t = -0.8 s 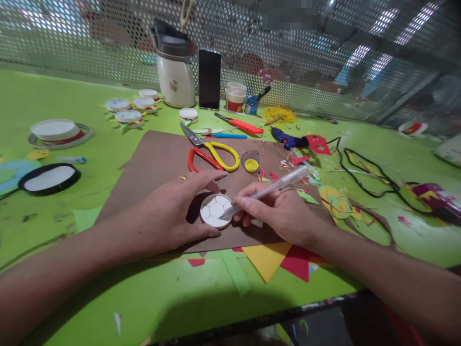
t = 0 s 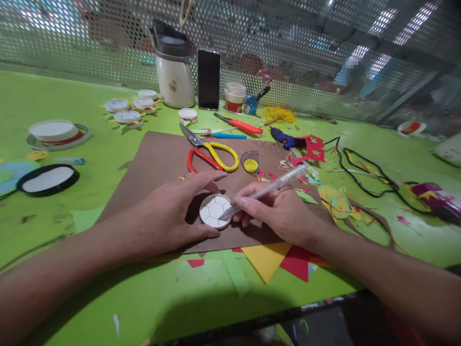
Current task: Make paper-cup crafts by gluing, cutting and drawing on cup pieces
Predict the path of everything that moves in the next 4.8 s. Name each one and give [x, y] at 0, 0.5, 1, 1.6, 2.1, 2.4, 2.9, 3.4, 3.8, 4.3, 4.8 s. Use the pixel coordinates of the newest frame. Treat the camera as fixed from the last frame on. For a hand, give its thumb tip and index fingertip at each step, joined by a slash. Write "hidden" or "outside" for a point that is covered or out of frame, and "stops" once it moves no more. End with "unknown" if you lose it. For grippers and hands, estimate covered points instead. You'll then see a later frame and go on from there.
white pen: [264, 191] [263, 193] [275, 177] [282, 178] [294, 163] [294, 162] [291, 166] [283, 174] [284, 176] [291, 175] [290, 174]
left hand: [219, 229]/[225, 183] [219, 230]/[227, 178] [217, 229]/[223, 184] [222, 219]/[227, 164] [220, 225]/[223, 172] [218, 224]/[222, 175] [213, 223]/[221, 174] [218, 227]/[219, 175] [218, 230]/[215, 174] [215, 227]/[216, 182] [211, 224]/[219, 175]
right hand: [232, 201]/[235, 208] [231, 208]/[237, 212] [252, 176]/[243, 185] [253, 174]/[240, 169] [264, 162]/[259, 180] [265, 156]/[253, 161] [262, 160]/[251, 162] [253, 169]/[243, 170] [253, 170]/[242, 170] [259, 166]/[246, 162] [263, 161]/[248, 161]

